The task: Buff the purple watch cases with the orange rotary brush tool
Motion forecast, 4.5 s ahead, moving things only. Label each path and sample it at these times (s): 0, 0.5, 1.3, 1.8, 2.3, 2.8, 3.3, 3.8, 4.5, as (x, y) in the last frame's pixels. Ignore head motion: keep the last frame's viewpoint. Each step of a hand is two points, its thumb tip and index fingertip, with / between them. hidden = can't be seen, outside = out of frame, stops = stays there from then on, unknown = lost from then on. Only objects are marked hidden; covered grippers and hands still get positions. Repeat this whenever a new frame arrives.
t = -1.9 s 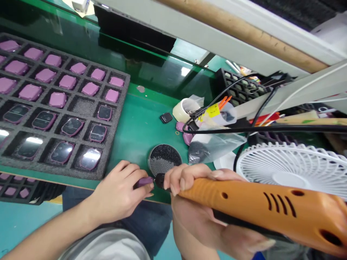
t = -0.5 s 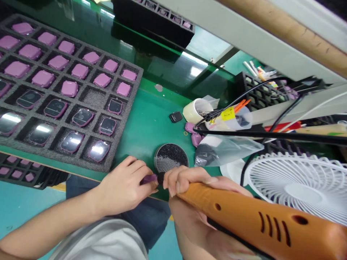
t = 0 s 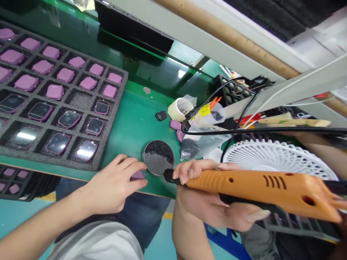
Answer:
orange rotary tool: (252, 189) (241, 187) (231, 189) (218, 191) (210, 190) (246, 186) (243, 187) (244, 191) (237, 201)
left hand: (128, 184)/(146, 182) (141, 180)/(141, 174) (144, 188)/(146, 182) (147, 188)/(147, 182) (146, 188)/(146, 182) (144, 190)/(145, 179) (142, 183)/(145, 178) (142, 183)/(145, 176) (142, 185)/(147, 181)
right hand: (293, 224)/(224, 167) (275, 221)/(211, 167) (237, 209)/(199, 168) (259, 224)/(191, 168) (232, 217)/(179, 167) (284, 228)/(216, 165) (275, 219)/(217, 168) (280, 230)/(217, 171) (279, 237)/(217, 179)

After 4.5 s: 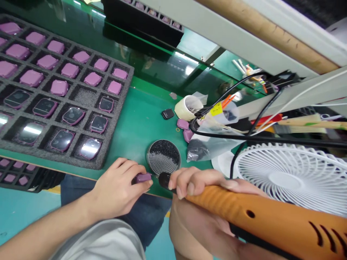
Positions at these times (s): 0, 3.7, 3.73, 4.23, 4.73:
orange rotary tool: (260, 218) (237, 203) (236, 203) (273, 214) hidden
purple watch case: (142, 178) (143, 175) (143, 175) (144, 179) (89, 105)
left hand: (145, 185)/(151, 181) (148, 186)/(150, 181) (148, 186)/(150, 181) (145, 183)/(149, 173) (94, 113)/(100, 110)
right hand: outside/(234, 189) (271, 252)/(224, 169) (273, 258)/(227, 172) (296, 252)/(252, 178) unknown

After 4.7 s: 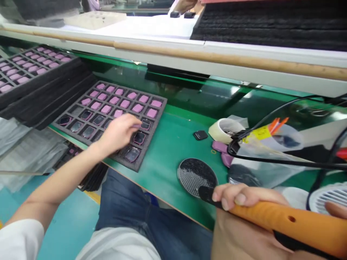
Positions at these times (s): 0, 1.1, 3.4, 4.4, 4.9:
orange rotary tool: hidden (282, 199) (252, 201) (304, 217) (275, 212)
purple watch case: (136, 126) (131, 119) stops
purple watch case: (118, 113) (152, 152) (173, 192) stops
left hand: (138, 131)/(142, 130) (147, 153)/(156, 142) (176, 200)/(181, 199) (177, 206)/(180, 200) (179, 208)/(180, 200)

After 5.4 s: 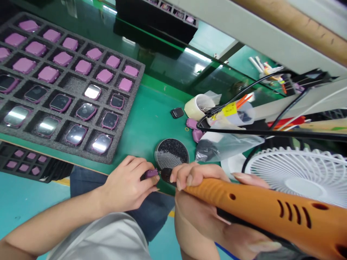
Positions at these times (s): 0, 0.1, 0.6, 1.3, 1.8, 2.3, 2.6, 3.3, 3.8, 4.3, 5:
orange rotary tool: (259, 208) (258, 209) (252, 211) (268, 194) (279, 213) (264, 205) (256, 205) (270, 206) (265, 186) (260, 182) (267, 206)
right hand: (312, 257)/(244, 179) (293, 250)/(243, 179) outside/(231, 179) (285, 220)/(249, 167) (324, 256)/(269, 184) outside/(247, 176) (285, 241)/(236, 174) (320, 256)/(244, 173) (282, 211)/(245, 161) (276, 208)/(239, 158) (310, 252)/(241, 176)

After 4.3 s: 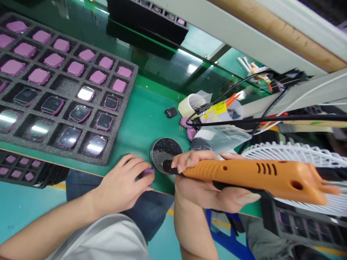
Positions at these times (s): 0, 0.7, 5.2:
orange rotary tool: (245, 176) (251, 197) (256, 190)
purple watch case: (147, 172) (147, 173) (66, 86)
left hand: (150, 185)/(152, 178) (152, 187)/(154, 178) (119, 157)/(123, 153)
right hand: (259, 199)/(227, 154) (287, 237)/(228, 171) (297, 231)/(264, 170)

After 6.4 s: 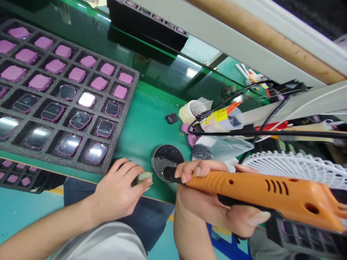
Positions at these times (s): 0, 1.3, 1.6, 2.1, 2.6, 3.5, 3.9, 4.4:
orange rotary tool: (253, 190) (241, 205) (231, 208) (249, 203) (251, 187) (274, 205) (255, 206) (246, 204)
left hand: (141, 185)/(150, 180) (145, 187)/(151, 182) (146, 187)/(151, 182) (140, 187)/(152, 179) (139, 184)/(150, 180) (146, 189)/(151, 182) stops
right hand: (268, 211)/(242, 166) (298, 253)/(229, 176) outside/(222, 181) (305, 252)/(234, 173) (267, 209)/(238, 164) (298, 236)/(253, 173) (292, 251)/(235, 176) (306, 255)/(228, 173)

